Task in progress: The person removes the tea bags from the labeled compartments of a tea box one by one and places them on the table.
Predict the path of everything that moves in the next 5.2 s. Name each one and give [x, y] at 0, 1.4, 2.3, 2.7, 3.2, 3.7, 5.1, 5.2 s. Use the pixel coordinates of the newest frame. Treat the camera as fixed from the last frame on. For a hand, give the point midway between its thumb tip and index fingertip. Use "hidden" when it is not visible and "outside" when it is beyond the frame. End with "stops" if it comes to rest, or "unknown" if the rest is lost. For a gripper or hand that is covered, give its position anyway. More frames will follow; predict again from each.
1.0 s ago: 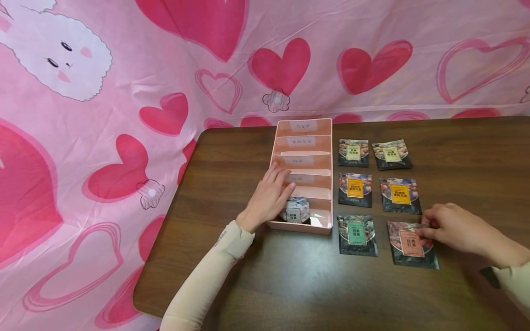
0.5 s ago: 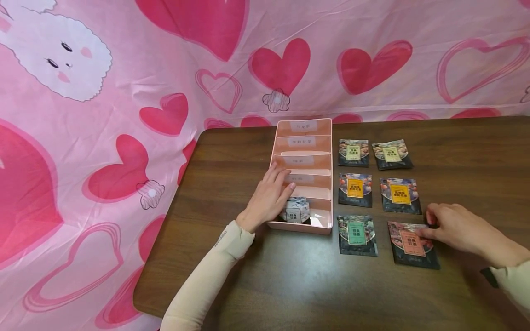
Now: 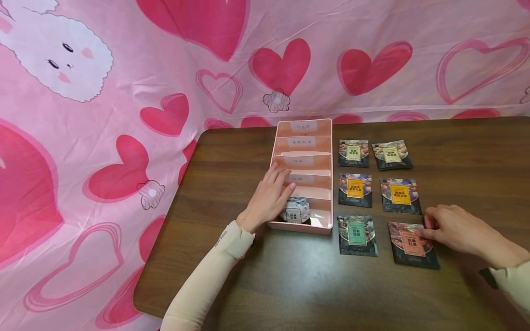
red-label tea bag: [412, 245] [398, 242] [408, 242] stops
right hand: [427, 234] [393, 242] [400, 224] [364, 218] [317, 211] [304, 207] [306, 216] [306, 216]

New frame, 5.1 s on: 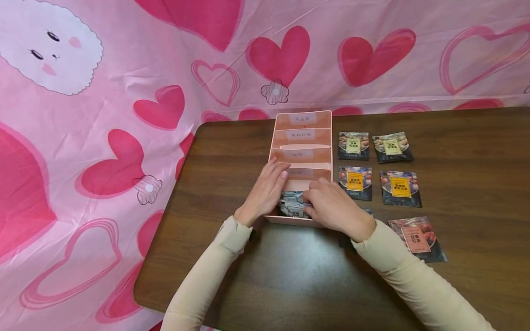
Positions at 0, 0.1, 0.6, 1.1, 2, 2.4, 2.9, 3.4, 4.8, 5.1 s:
white and black tea bag: [293, 205] [293, 205] [301, 204] [309, 197] [334, 169] [366, 153] [413, 151] [442, 159] [440, 164] [439, 164]
right hand: [306, 211] [306, 211] [313, 204] [322, 190] [351, 159] [387, 144] [433, 141] [466, 146] [465, 152] [464, 151]

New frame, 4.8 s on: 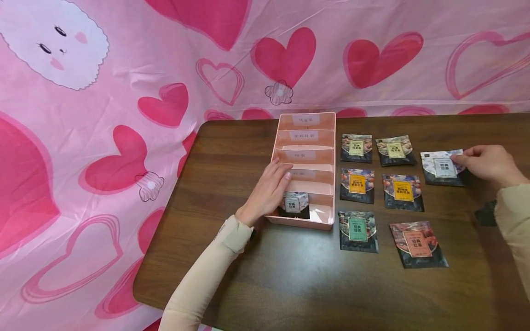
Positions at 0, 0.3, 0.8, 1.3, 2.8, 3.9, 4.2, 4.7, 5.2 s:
white and black tea bag: [294, 205] [294, 205] [294, 205] [294, 205] [294, 205] [294, 205] [295, 206] [308, 208] [306, 208]
right hand: [469, 156] [468, 156] [470, 151] [453, 154] [310, 197] [305, 205] [306, 208] [321, 210] [319, 211]

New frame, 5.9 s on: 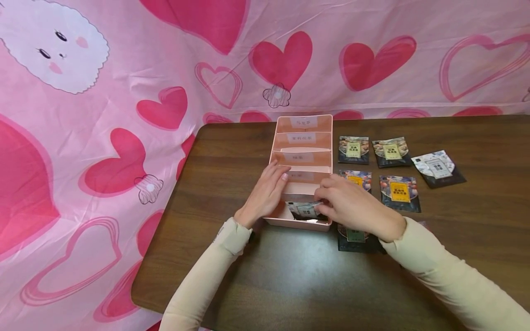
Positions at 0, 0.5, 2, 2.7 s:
white and black tea bag: [306, 211] [308, 207] [383, 186] [432, 197]
right hand: [317, 209] [319, 205] [404, 180] [453, 186]

